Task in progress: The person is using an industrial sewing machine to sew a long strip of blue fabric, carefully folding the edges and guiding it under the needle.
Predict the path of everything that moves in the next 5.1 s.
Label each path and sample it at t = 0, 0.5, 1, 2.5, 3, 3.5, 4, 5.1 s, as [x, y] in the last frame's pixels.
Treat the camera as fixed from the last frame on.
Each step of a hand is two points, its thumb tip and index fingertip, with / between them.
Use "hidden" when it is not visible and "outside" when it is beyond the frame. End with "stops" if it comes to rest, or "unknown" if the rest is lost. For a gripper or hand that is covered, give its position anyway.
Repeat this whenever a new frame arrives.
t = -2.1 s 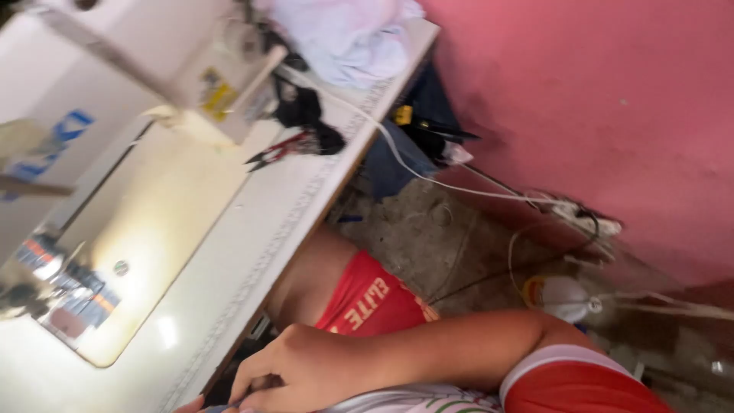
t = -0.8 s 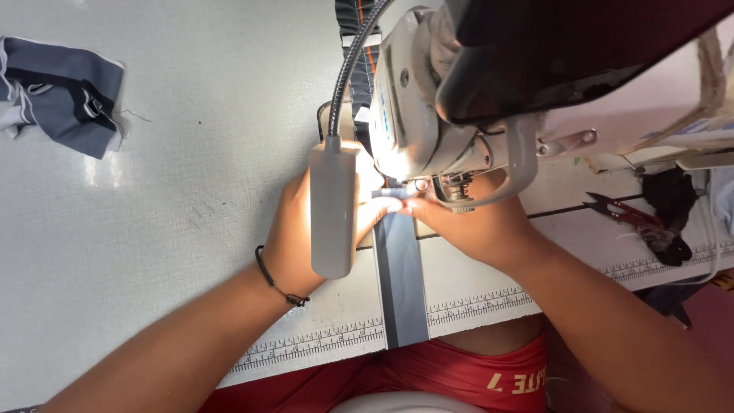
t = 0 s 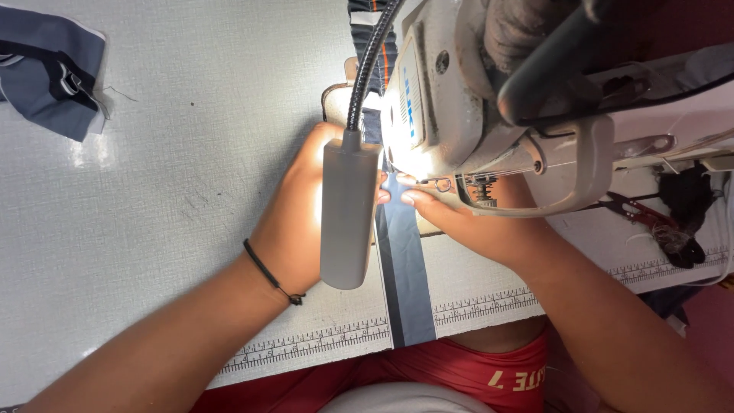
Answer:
left hand: [382, 191]/[372, 169] [372, 180]/[386, 160] [369, 204]/[394, 168] [365, 184]/[381, 168] [362, 196]/[380, 176] [365, 180]/[366, 193] [363, 186]/[375, 174] [370, 201]/[380, 186]
right hand: [409, 190]/[429, 146] [405, 175]/[412, 135] [420, 174]/[408, 172] [458, 142]/[404, 146] [428, 177]/[418, 165] [423, 176]/[440, 182] [461, 149]/[409, 152] [439, 173]/[440, 186]

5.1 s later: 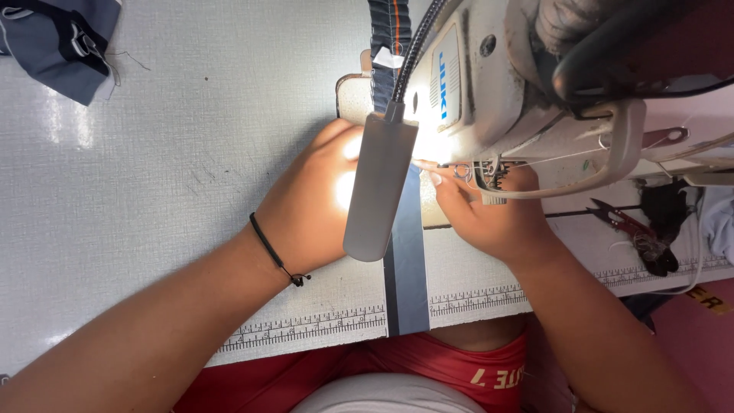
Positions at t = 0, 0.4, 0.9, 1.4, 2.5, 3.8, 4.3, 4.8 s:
left hand: [379, 192]/[390, 179] [392, 168]/[399, 167] [374, 187]/[399, 156] [370, 182]/[369, 177] [375, 185]/[389, 174] [444, 265]/[422, 153] [436, 302]/[429, 180] [436, 292]/[429, 179]
right hand: [444, 172]/[443, 185] [423, 158]/[438, 143] [432, 170]/[419, 173] [455, 175]/[441, 185] [442, 167]/[439, 159] unknown

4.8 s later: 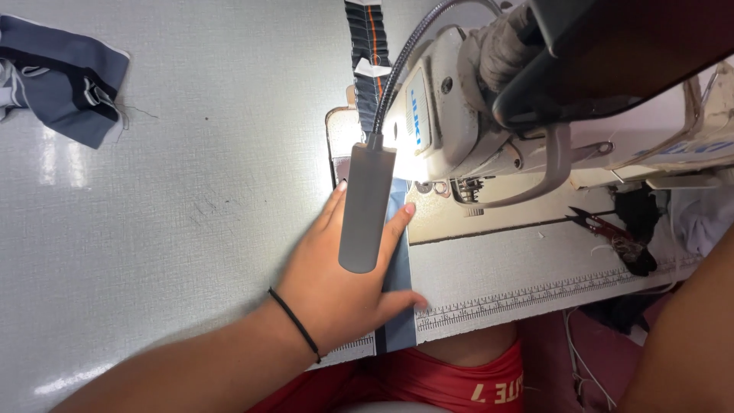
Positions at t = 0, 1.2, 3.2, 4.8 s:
long blue fabric strip with dark edge: [398, 266] [396, 256] [391, 248] [393, 248]
left hand: [427, 307]/[411, 202] [363, 206]/[383, 194] [366, 202]/[390, 169] [368, 195]/[388, 181]
right hand: outside/[672, 267] [412, 203]/[405, 186] [406, 195]/[401, 175] [438, 177]/[442, 178]

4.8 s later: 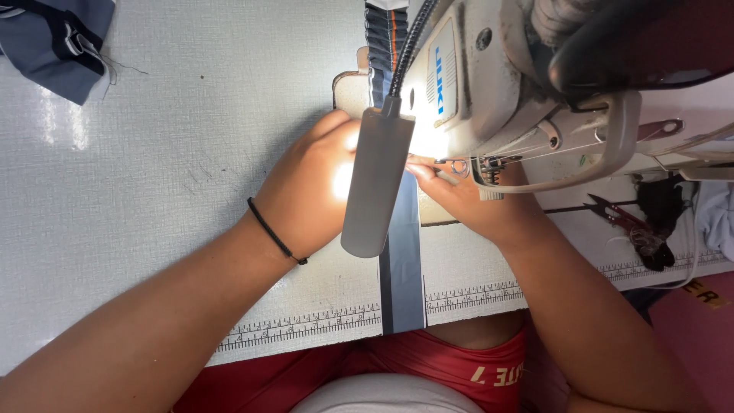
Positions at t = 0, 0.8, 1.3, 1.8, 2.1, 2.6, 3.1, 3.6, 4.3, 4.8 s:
left hand: [379, 169]/[402, 154] [371, 189]/[372, 187] [379, 191]/[405, 141] [377, 166]/[397, 171] [375, 180]/[395, 172] [367, 182]/[364, 183] [366, 162]/[365, 172] [374, 157]/[343, 177] [365, 179]/[365, 182] [373, 176]/[373, 176]
right hand: [455, 152]/[459, 154] [441, 163]/[411, 163] [445, 167]/[451, 184] [424, 158]/[412, 148] [427, 162]/[411, 162] [437, 159]/[423, 179] [452, 164]/[425, 147] [423, 143]/[453, 171] [451, 156]/[418, 153] [450, 157]/[416, 157]

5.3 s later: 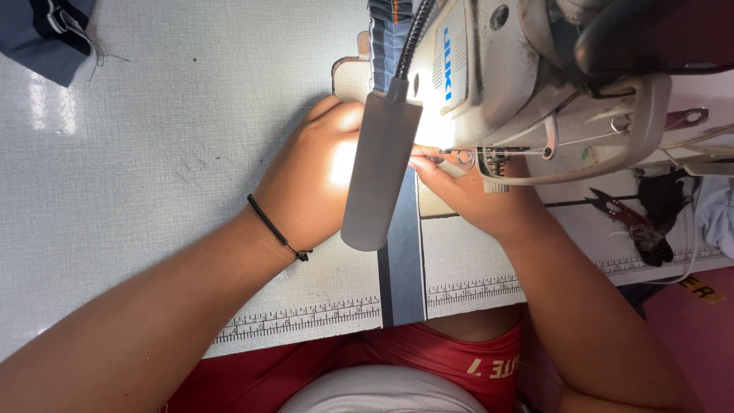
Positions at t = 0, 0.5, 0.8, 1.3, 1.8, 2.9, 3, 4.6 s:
long blue fabric strip with dark edge: [405, 209] [407, 207] [408, 207] [407, 205] [407, 204] [403, 199] [405, 199] [406, 194]
left hand: [385, 150]/[397, 169] [370, 175]/[384, 173] [367, 174]/[369, 177] [367, 175]/[369, 175] [379, 170]/[378, 172] [361, 184]/[374, 183] [370, 173]/[389, 154] [371, 165]/[407, 135]
right hand: [417, 147]/[448, 173] [448, 162]/[426, 161] [454, 154]/[431, 175] [455, 155]/[409, 146] [413, 171]/[417, 162] [432, 157]/[417, 157] [444, 167]/[428, 153] [432, 155]/[434, 166]

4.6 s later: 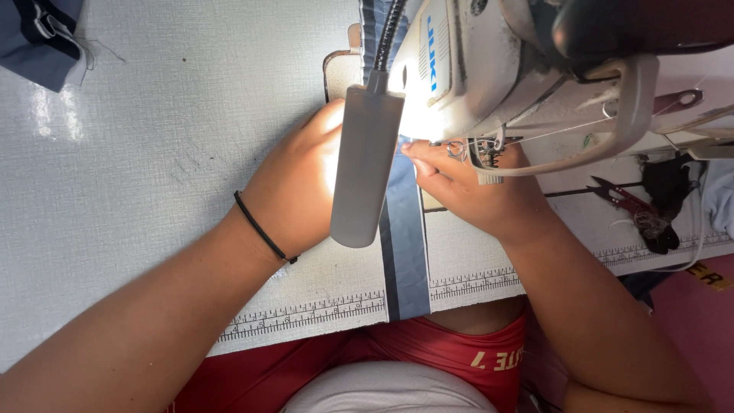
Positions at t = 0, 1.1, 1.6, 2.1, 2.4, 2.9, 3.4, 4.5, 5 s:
left hand: [365, 162]/[401, 131] [361, 169]/[369, 162] [360, 165]/[356, 166] [382, 162]/[388, 170] [366, 153]/[356, 174] [373, 162]/[377, 163] [366, 151]/[358, 173] [369, 164]/[393, 151] [373, 151]/[379, 170]
right hand: [428, 150]/[431, 162] [437, 151]/[407, 147] [441, 146]/[410, 145] [412, 159]/[411, 154] [437, 147]/[426, 158] [422, 154]/[418, 151] [417, 145]/[429, 151] [452, 157]/[408, 156] [409, 163]/[413, 155]

